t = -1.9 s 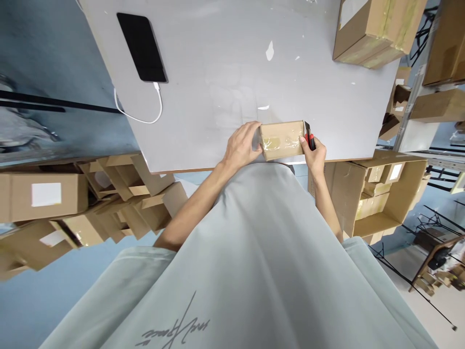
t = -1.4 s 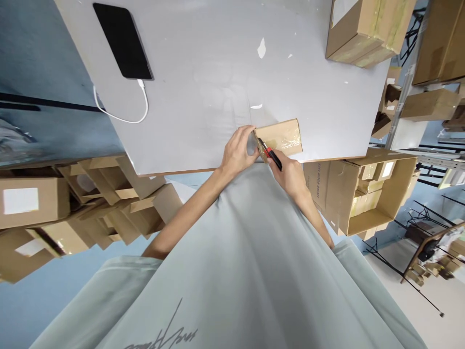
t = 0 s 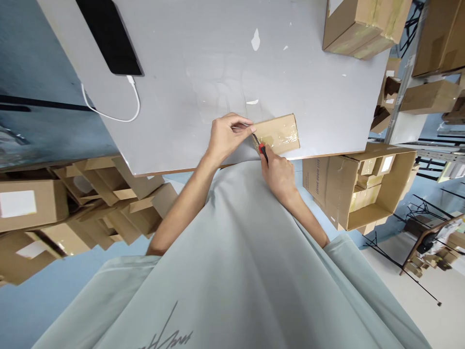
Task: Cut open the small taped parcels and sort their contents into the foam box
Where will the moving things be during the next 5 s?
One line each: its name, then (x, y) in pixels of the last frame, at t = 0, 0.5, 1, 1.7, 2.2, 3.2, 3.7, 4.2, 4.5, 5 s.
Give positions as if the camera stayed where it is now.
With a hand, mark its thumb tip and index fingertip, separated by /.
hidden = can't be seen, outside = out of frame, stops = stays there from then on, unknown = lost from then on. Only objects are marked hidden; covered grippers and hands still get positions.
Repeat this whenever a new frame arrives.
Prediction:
small taped cardboard parcel: (275, 136) (276, 137) (276, 133) (274, 132) (273, 132) (275, 134) (270, 136) (273, 136) (257, 136) (246, 134)
red and black utility knife: (262, 150) (265, 163) (309, 145) (302, 140) (299, 139) (302, 151) (301, 143) (320, 131) (318, 130) (322, 132)
left hand: (253, 128)/(252, 125) (253, 128)/(252, 126) (291, 146)/(291, 137) (291, 150)/(290, 134) (291, 149)/(291, 135) (287, 143)/(289, 136) (280, 144)/(283, 137) (269, 137)/(253, 119) (241, 134)/(231, 135) (207, 126)/(209, 132)
right hand: (262, 155)/(265, 147) (269, 173)/(269, 169) (307, 151)/(306, 141) (301, 147)/(297, 135) (299, 148)/(300, 136) (301, 161)/(301, 153) (301, 155)/(299, 146) (317, 138)/(312, 137) (318, 132)/(318, 129) (277, 129)/(272, 126)

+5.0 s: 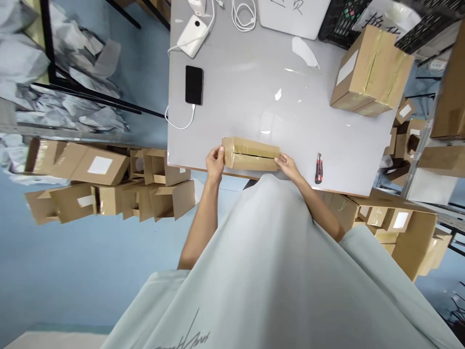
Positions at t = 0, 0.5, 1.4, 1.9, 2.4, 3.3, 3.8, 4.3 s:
small taped cardboard parcel: (251, 155) (281, 157) (281, 149) (279, 155) (277, 155) (278, 158) (278, 161) (281, 158)
left hand: (223, 144)/(225, 148) (259, 146)/(261, 148) (269, 164)/(272, 165) (278, 171)/(278, 165) (282, 166)/(289, 160) (293, 162)/(288, 161) (282, 163)/(279, 167) (272, 162)/(271, 164)
right hand: (276, 157)/(274, 154) (300, 163)/(307, 151) (300, 139)/(302, 138) (301, 145)/(303, 140) (288, 167)/(296, 159) (301, 171)/(301, 167) (299, 170)/(299, 167) (304, 168)/(304, 166)

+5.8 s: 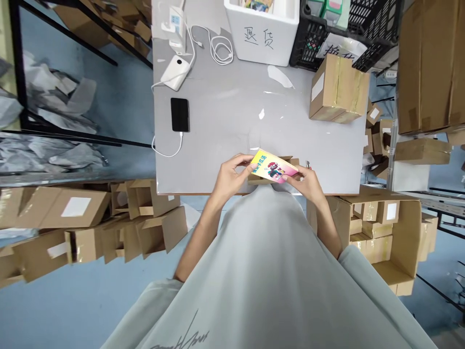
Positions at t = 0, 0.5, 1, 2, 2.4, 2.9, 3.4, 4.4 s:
yellow and pink cartoon booklet: (274, 167) (279, 148) (271, 149) (279, 156) (279, 155) (279, 156) (276, 157) (286, 161)
left hand: (260, 164)/(258, 161) (265, 158)/(263, 156) (271, 161)/(262, 162) (271, 163)/(267, 167) (277, 166)/(272, 168) (268, 164)/(263, 158) (270, 165)/(267, 168) (274, 166)/(270, 170)
right hand: (281, 176)/(283, 173) (281, 164)/(283, 162) (284, 170)/(286, 160) (284, 168)/(284, 169) (272, 178)/(275, 167) (287, 166)/(287, 167) (285, 167)/(283, 165) (286, 166)/(283, 163)

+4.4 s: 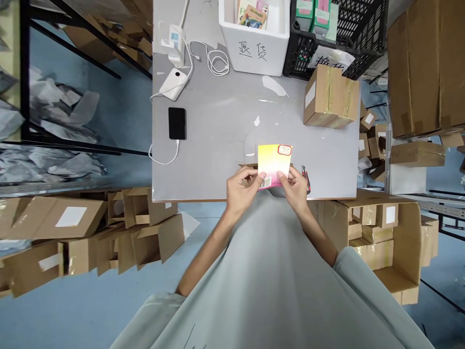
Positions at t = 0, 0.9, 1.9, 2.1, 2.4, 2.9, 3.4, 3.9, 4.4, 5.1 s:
yellow and pink cartoon booklet: (274, 166) (273, 162) (267, 176) (269, 164) (266, 166) (279, 165) (274, 162) (267, 143) outside (247, 4)
left hand: (266, 172)/(262, 176) (265, 172)/(260, 165) (259, 171)/(257, 171) (259, 169)/(255, 166) (261, 170)/(255, 169) (271, 175)/(267, 168) (266, 165)/(266, 161) (253, 135)/(254, 132) outside (236, 172)/(238, 181)
right hand: (277, 171)/(276, 168) (282, 168)/(276, 168) (283, 174)/(278, 172) (282, 171)/(283, 162) (277, 170)/(278, 168) (285, 172)/(273, 168) (287, 164)/(276, 163) (271, 134)/(269, 134) outside (291, 175)/(288, 180)

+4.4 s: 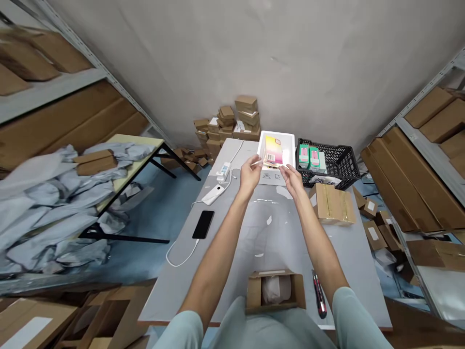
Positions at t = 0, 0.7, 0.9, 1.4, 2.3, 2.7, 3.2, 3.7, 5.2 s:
small taped cardboard parcel: (275, 291) (275, 285) (271, 281) (242, 284) outside outside (82, 332) (82, 332) hidden
left hand: (263, 165)/(261, 157) (251, 286)/(250, 295) (254, 293)/(252, 295) outside outside outside outside outside outside
right hand: (281, 168)/(283, 165) (308, 291)/(304, 294) (296, 296)/(295, 292) (246, 333)/(251, 317) outside outside outside outside outside

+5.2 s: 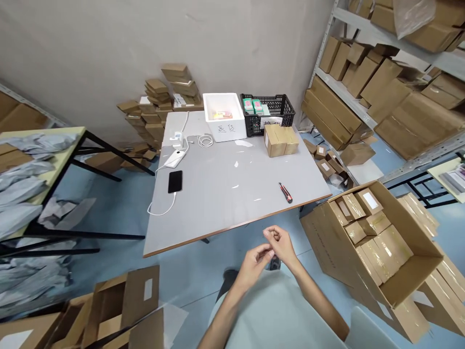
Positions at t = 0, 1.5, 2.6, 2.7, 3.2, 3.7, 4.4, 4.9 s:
small taped cardboard parcel: (289, 141) (285, 137) (247, 189) (237, 194) (238, 197) (239, 195) (239, 189) (239, 189)
left hand: (276, 251)/(278, 253) (283, 153)/(283, 160) (225, 184)/(225, 184) (219, 190)/(220, 187) (226, 210)/(225, 205) (229, 210)/(222, 203) (227, 203)/(224, 199) (229, 207)/(228, 204)
right hand: (263, 232)/(263, 236) (282, 145)/(285, 143) (256, 205)/(256, 188) (250, 210)/(246, 193) (256, 205)/(251, 191) (250, 199)/(256, 195) (252, 185)/(255, 188) (252, 194)/(256, 196)

